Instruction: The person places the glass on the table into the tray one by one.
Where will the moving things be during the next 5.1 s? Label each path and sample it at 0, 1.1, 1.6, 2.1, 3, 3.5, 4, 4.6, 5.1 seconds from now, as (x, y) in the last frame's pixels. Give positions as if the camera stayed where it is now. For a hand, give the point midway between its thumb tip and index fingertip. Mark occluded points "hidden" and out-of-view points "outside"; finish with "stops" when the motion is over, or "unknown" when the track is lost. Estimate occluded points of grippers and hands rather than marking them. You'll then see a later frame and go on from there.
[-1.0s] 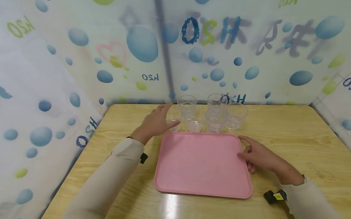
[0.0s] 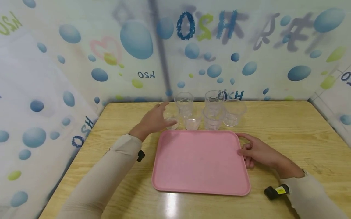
clear plastic glass: (171, 117) (170, 127) (171, 132) stops
left hand: (170, 111) (171, 122) (170, 127) (170, 127) (176, 122) (189, 115) (195, 113) stops

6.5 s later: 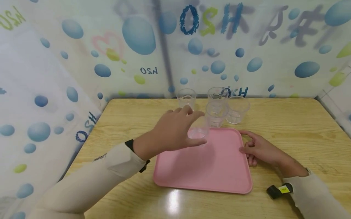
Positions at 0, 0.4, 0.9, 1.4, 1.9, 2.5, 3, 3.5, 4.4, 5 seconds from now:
clear plastic glass: (197, 127) (186, 141) (175, 149) (171, 153) stops
left hand: (201, 128) (191, 142) (180, 149) (177, 151) (177, 152) (177, 153) (176, 146) (175, 124) (186, 94) (191, 98)

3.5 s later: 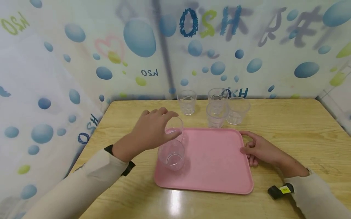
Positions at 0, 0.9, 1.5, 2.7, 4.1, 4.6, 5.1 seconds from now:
clear plastic glass: (187, 102) (187, 102) (188, 102) (188, 104) (195, 119) (199, 128) (199, 130)
left hand: (176, 124) (187, 96) (191, 99) (190, 101) (197, 116) (202, 125) (203, 128)

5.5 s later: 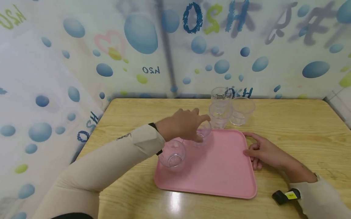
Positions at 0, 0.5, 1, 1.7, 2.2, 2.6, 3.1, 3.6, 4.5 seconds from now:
clear plastic glass: (242, 111) (242, 111) (242, 111) (242, 111) (242, 111) (242, 111) (242, 112) (242, 112) (242, 131)
left hand: (204, 131) (199, 112) (162, 112) (163, 129) (165, 141) stops
right hand: (239, 142) (239, 142) (239, 142) (239, 143) (242, 137) (249, 112) (240, 106) (240, 107) (238, 127)

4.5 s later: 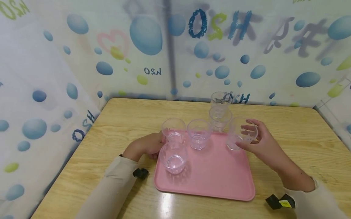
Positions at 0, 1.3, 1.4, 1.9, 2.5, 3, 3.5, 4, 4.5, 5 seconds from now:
clear plastic glass: (241, 134) (202, 162) stops
right hand: (239, 130) (198, 160) (197, 160) (195, 160) (206, 150) (222, 119) (220, 113) (218, 113) (219, 113) (225, 115)

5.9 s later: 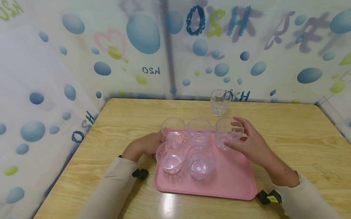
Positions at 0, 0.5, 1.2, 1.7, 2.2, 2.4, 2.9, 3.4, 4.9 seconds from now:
clear plastic glass: (220, 102) (220, 102) (220, 102) (220, 102) (220, 102) (220, 102) (220, 102) (220, 102) (228, 103)
right hand: (226, 128) (224, 131) (225, 131) (237, 118) (238, 107) (234, 104) (230, 99) (223, 97) (228, 99)

